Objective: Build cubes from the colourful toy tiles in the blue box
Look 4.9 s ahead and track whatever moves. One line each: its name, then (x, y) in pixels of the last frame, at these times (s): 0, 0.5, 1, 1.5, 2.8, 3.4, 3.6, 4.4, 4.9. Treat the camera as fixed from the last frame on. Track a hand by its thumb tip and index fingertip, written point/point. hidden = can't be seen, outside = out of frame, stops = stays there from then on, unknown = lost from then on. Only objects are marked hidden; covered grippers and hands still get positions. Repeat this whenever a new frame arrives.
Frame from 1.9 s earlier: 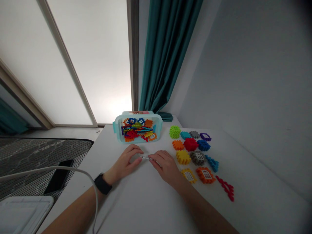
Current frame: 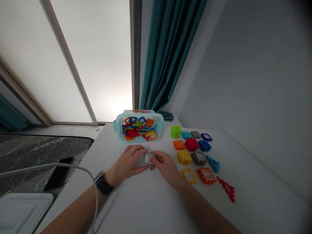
grey tile with white window: (148, 159) (147, 155) (154, 158) (187, 159) (201, 157) stops
left hand: (145, 167)/(148, 153) (144, 162)/(144, 151) (152, 165)/(150, 153) (184, 167)/(183, 153) (191, 160)/(194, 156) (175, 156)/(178, 153) (157, 154)/(159, 151) (127, 149)/(130, 149) (127, 147)/(129, 148)
right hand: (149, 157)/(149, 160) (152, 164)/(149, 152) (157, 165)/(153, 158) (192, 166)/(188, 160) (207, 163)/(200, 157) (193, 162)/(185, 158) (174, 160)/(167, 159) (143, 154)/(137, 152) (130, 137)/(131, 131)

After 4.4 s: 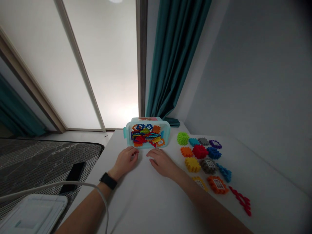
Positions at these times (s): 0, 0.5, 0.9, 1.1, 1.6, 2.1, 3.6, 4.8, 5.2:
red square tile: (140, 139) (139, 139) (141, 141) (143, 142) (149, 155) (153, 156) (150, 157) stops
orange square tile: (138, 144) (138, 144) (140, 147) (140, 149) hidden hidden hidden (140, 156) (140, 156)
left hand: (137, 154)/(139, 155) (136, 153)/(138, 154) (136, 152)/(138, 153) (136, 153)/(138, 153) (143, 157)/(143, 154) (141, 156)/(142, 156) (147, 164)/(147, 154) (146, 163)/(146, 152) (146, 163)/(145, 151)
right hand: (151, 160)/(146, 158) (139, 143)/(139, 137) (143, 143)/(141, 141) (146, 144)/(143, 142) (150, 155)/(149, 155) (155, 160)/(153, 159) (153, 159)/(155, 157) (152, 163)/(154, 148) (153, 164)/(153, 149)

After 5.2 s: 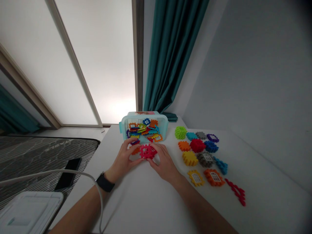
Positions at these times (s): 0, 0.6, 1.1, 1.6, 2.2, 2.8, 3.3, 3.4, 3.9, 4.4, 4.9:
right hand: (150, 158)/(149, 143) (151, 158)/(148, 149) (152, 156)/(148, 151) (154, 153)/(150, 152) (152, 150)/(151, 150) (152, 151)/(152, 149) (152, 152)/(151, 149) (152, 152)/(151, 149) (152, 155)/(148, 155) (150, 153)/(147, 147) (151, 160)/(149, 151)

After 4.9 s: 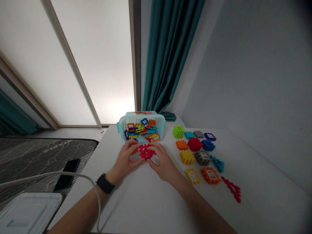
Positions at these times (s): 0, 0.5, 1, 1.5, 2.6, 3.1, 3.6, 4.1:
red square tile: (145, 151) (169, 157) (200, 148) (199, 141) (197, 141) stops
left hand: (143, 158)/(142, 147) (166, 166)/(165, 152) (195, 156)/(192, 146) (190, 145)/(192, 143) (191, 144)/(193, 144) (190, 144)/(192, 144) (176, 143)/(177, 143) (147, 151)/(151, 145)
right hand: (149, 160)/(146, 150) (172, 164)/(170, 157) (202, 156)/(200, 148) (203, 146)/(201, 139) (201, 146)/(197, 140) (203, 145)/(199, 138) (193, 145)/(186, 138) (162, 157)/(156, 146)

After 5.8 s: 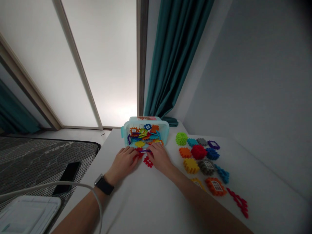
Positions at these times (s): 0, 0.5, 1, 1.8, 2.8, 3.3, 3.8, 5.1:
purple tile with white window: (145, 151) (152, 158) (153, 167) (153, 162) (154, 161) (152, 160) (152, 160) (154, 162)
left hand: (138, 157)/(138, 158) (152, 161)/(150, 164) (153, 165)/(151, 168) (152, 168)/(151, 154) (150, 166)/(150, 156) (149, 167)/(149, 155) (149, 167)/(149, 155) (150, 161)/(149, 170)
right hand: (148, 152)/(147, 153) (154, 161)/(155, 163) (157, 166)/(158, 168) (155, 165)/(156, 160) (157, 170)/(156, 154) (158, 170)/(154, 155) (160, 168)/(154, 157) (159, 161)/(158, 171)

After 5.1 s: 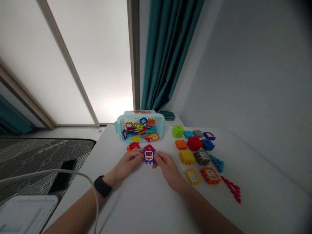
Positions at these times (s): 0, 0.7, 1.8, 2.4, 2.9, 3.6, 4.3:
purple tile with white window: (149, 155) (147, 157) (146, 159) (151, 154) (182, 151) (217, 139) (213, 133)
left hand: (144, 155)/(144, 163) (141, 159)/(144, 158) (144, 165)/(145, 152) (149, 161)/(151, 148) (181, 157)/(182, 145) (219, 146)/(215, 136) (210, 136)/(209, 132)
right hand: (154, 154)/(154, 163) (150, 159)/(150, 156) (151, 166)/(145, 159) (155, 160)/(150, 156) (187, 158)/(181, 151) (222, 146)/(216, 139) (216, 139)/(212, 133)

